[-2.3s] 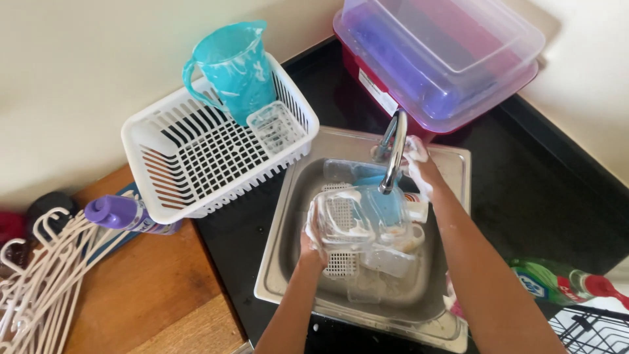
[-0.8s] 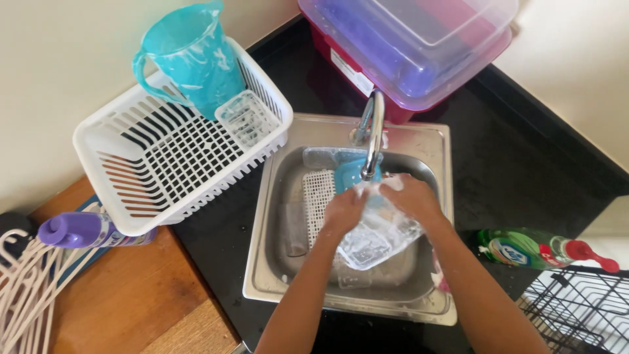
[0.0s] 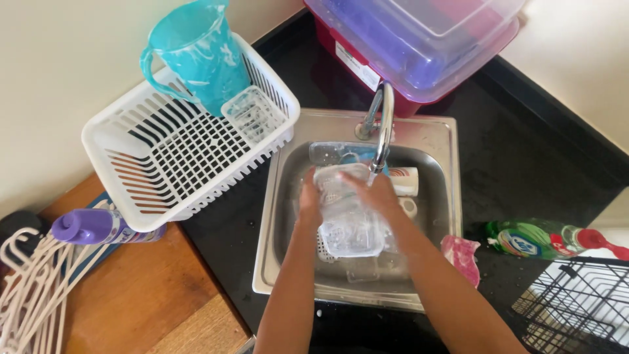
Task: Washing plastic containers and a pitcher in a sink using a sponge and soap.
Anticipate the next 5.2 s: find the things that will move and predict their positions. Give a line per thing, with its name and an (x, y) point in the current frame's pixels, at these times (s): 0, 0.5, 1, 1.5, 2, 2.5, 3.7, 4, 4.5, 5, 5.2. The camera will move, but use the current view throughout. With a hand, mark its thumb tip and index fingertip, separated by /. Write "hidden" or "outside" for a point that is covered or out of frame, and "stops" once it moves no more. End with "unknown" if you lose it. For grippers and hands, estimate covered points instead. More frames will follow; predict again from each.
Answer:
clear divided plastic container: (350, 211) (368, 222) (371, 208) (356, 192) (362, 184) (334, 185) (332, 177) (318, 183) (301, 208) (277, 244) (293, 253)
pink sponge: (460, 260) (460, 260) (460, 260) (460, 260) (460, 260) (460, 260) (460, 260) (460, 260) (460, 260) (496, 298) (519, 315)
left hand: (313, 168)/(323, 172) (368, 166)/(369, 162) (339, 175)/(347, 169) (310, 166)/(324, 157) (349, 182)/(348, 173) (315, 194)/(309, 174) (326, 195)/(343, 163) (317, 207)/(319, 176) (295, 234)/(291, 209) (255, 255)/(237, 236) (261, 256)/(254, 232)
right hand: (340, 174)/(351, 166) (382, 163)/(368, 170) (350, 199)/(357, 188) (378, 183)/(381, 164) (392, 184)/(383, 176) (347, 199)/(347, 190) (405, 175)/(400, 173) (389, 134)/(379, 142) (394, 159)/(387, 151) (436, 283)/(468, 256) (456, 274)/(469, 252)

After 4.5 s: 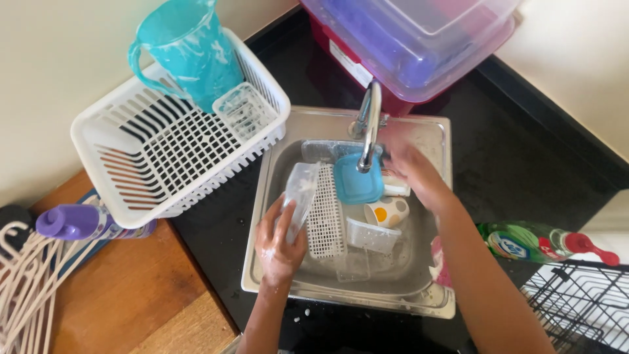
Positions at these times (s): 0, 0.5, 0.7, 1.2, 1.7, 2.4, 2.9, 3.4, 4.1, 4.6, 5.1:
clear divided plastic container: (300, 200) (277, 236) (292, 245) (373, 261) (415, 265) (436, 288) (417, 298) (376, 275) (349, 239) (374, 252) (365, 280)
pink sponge: (438, 262) (500, 302) (526, 325) outside outside hidden outside outside outside outside outside
left hand: (294, 226)/(289, 201) (254, 246)/(237, 227) (260, 247)/(254, 224) (333, 258)/(339, 240) (380, 276)/(356, 252) (388, 284)/(365, 255) (370, 276)/(361, 246) (333, 260)/(328, 234) (297, 221)/(299, 192) (312, 236)/(325, 210) (344, 260)/(335, 217)
right hand: (397, 155)/(390, 146) (436, 282)/(469, 255) (456, 273)/(471, 251) (368, 306)/(363, 275) (410, 312)/(412, 306) (448, 310)/(444, 278) (430, 283)/(418, 265) (379, 307)/(361, 292) (336, 270)/(338, 250) (342, 255)/(353, 236) (344, 233)/(339, 212)

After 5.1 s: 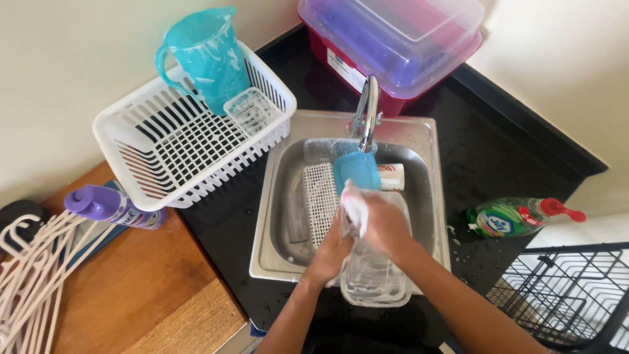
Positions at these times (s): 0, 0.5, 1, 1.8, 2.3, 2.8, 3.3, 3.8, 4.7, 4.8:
clear divided plastic container: (374, 251) (373, 246) (380, 251) (373, 258) (365, 257) (357, 236) (387, 234) (383, 244) (358, 212) (367, 219)
pink sponge: (353, 205) (365, 213) (367, 219) (388, 189) (390, 198) (392, 199) (373, 182) (338, 222) (357, 250) (366, 239)
left hand: (355, 234)/(345, 197) (347, 238)/(343, 212) (351, 240)/(352, 215) (345, 243)/(354, 215) (335, 223)/(336, 203) (321, 202)/(332, 190) (334, 201)/(344, 187) (322, 219)/(346, 211) (299, 202)/(322, 187) (304, 210)/(325, 190)
right hand: (354, 209)/(349, 191) (359, 219)/(355, 201) (366, 220)/(370, 217) (385, 200)/(381, 190) (379, 200)/(376, 192) (385, 207)/(383, 193) (376, 191)/(388, 170) (332, 213)/(343, 213) (356, 258)/(353, 238) (358, 253)/(368, 225)

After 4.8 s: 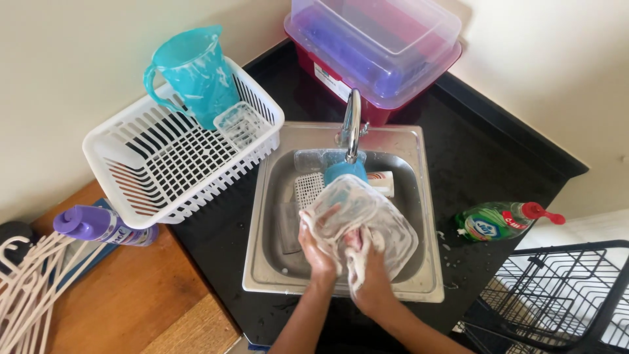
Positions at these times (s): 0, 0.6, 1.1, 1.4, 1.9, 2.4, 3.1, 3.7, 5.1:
clear divided plastic container: (359, 226) (339, 228) (329, 220) (338, 233) (372, 231) (342, 234) (319, 221) (327, 228) (341, 237)
pink sponge: (358, 246) (331, 270) (354, 258) (337, 284) (405, 190) (334, 235) (355, 239) (349, 268) (390, 233)
left hand: (296, 219)/(317, 199) (310, 230)/(333, 221) (298, 224)/(300, 210) (303, 225)/(317, 219) (350, 245)/(347, 230) (315, 221)/(338, 216) (284, 218)/(297, 221) (300, 234)/(316, 228) (295, 224)/(312, 214)
right hand: (350, 259)/(359, 232) (332, 299)/(326, 251) (354, 269)/(353, 257) (330, 304)/(330, 268) (385, 199)/(391, 177) (333, 259)/(324, 229) (344, 239)/(344, 225) (342, 268)/(346, 256) (384, 237)/(383, 223)

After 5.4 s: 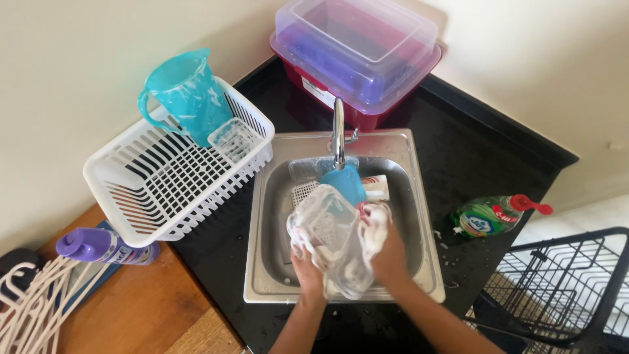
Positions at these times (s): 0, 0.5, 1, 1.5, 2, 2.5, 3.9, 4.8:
clear divided plastic container: (332, 239) (356, 250) (323, 240) (331, 260) (351, 268) (348, 252) (346, 240) (320, 238)
pink sponge: (371, 220) (334, 241) (323, 222) (346, 197) (335, 223) (340, 234) (372, 230) (348, 245)
left hand: (315, 250)/(303, 238) (309, 239)/(332, 224) (289, 232)/(314, 236) (311, 249)/(321, 259) (332, 260)/(331, 241) (318, 259)/(320, 254) (317, 245)/(323, 234) (296, 257)/(295, 248)
right hand: (356, 228)/(358, 216) (338, 272)/(330, 247) (333, 230)/(325, 203) (337, 186)/(335, 182) (324, 223)/(332, 225) (343, 237)/(332, 214) (354, 234)/(349, 228) (363, 249)/(363, 234)

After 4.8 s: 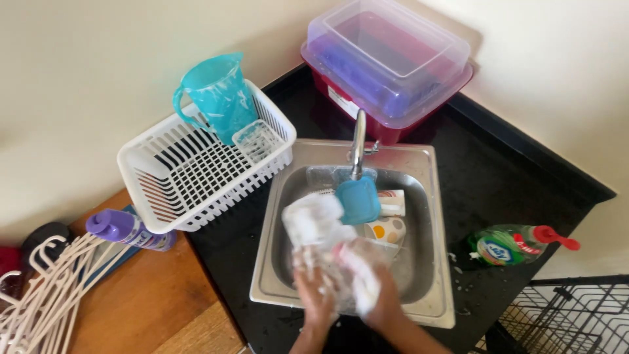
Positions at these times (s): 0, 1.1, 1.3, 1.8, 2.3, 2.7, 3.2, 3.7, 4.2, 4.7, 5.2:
clear divided plastic container: (322, 246) (325, 237) (340, 263) (361, 267) (339, 241) (338, 245) (358, 244) (328, 249) (197, 176) (222, 161) (217, 167)
pink sponge: (348, 256) (297, 215) (333, 212) (402, 238) (315, 270) (301, 232) (331, 260) (346, 277) (359, 232) (338, 256) (377, 256)
left hand: (295, 262)/(296, 253) (317, 262)/(317, 260) (331, 275)/(335, 259) (324, 274)/(316, 260) (295, 235)/(321, 237) (296, 247)/(309, 239) (317, 250)/(333, 246) (289, 270)/(309, 262) (182, 202)/(146, 181) (199, 171)/(170, 164) (316, 217)/(314, 204)
right hand: (362, 262)/(364, 247) (295, 237)/(295, 211) (329, 224)/(321, 212) (394, 201)/(367, 211) (318, 282)/(311, 268) (298, 240)/(297, 215) (332, 269)/(322, 253) (338, 281)/(342, 264) (357, 236)/(355, 228) (333, 262)/(331, 258) (375, 265)/(381, 244)

